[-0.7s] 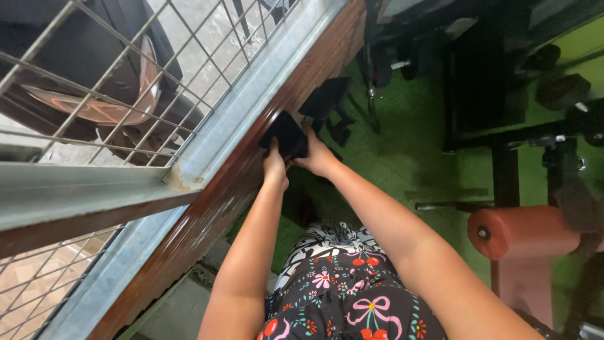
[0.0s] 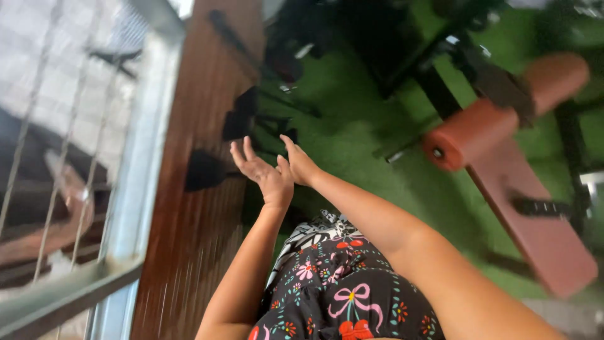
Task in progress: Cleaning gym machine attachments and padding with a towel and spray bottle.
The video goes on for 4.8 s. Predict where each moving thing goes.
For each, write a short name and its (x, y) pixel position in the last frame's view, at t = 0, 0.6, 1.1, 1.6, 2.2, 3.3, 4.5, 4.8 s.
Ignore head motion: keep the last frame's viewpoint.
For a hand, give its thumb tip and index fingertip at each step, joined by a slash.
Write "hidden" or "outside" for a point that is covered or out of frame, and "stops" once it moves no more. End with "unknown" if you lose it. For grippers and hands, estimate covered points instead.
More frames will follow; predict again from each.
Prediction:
black spray bottle: (540, 207) (540, 207) (540, 207) (540, 207) (540, 212) (538, 134) (462, 103) (469, 110)
brown towel: (505, 92) (505, 92) (505, 92) (505, 92) (505, 92) (505, 92) (522, 90) (524, 95)
left hand: (278, 156)/(234, 150) (448, 155)/(459, 125) (562, 195)/(560, 192) (583, 186)/(573, 186) (569, 164)/(578, 158) (583, 132)/(594, 102) (517, 88)/(531, 65) (528, 93)/(533, 70)
right hand: (275, 166)/(283, 134) (415, 164)/(427, 149) (524, 204)/(531, 199) (552, 210)/(553, 209) (574, 210)/(603, 208) outside (554, 87)/(550, 88) (549, 98)/(579, 94)

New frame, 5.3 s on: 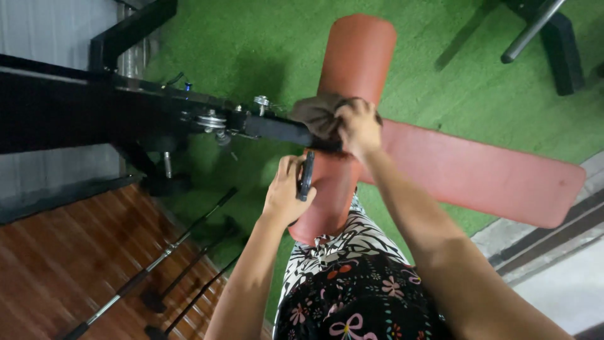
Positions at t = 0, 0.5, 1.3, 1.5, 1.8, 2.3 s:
black spray bottle: (304, 178) (333, 147) (319, 157) (318, 153) (318, 150) (318, 156)
brown towel: (328, 118) (374, 85) (350, 56) (348, 29) (333, 110) (360, 82)
left hand: (311, 189)/(302, 156) (333, 162)/(324, 142) (322, 179)/(320, 142) (323, 166)/(319, 138) stops
right hand: (341, 129)/(335, 116) (372, 117)/(377, 101) (334, 69)/(330, 68) (345, 40)/(344, 32) (329, 132)/(323, 122) (366, 109)/(367, 83)

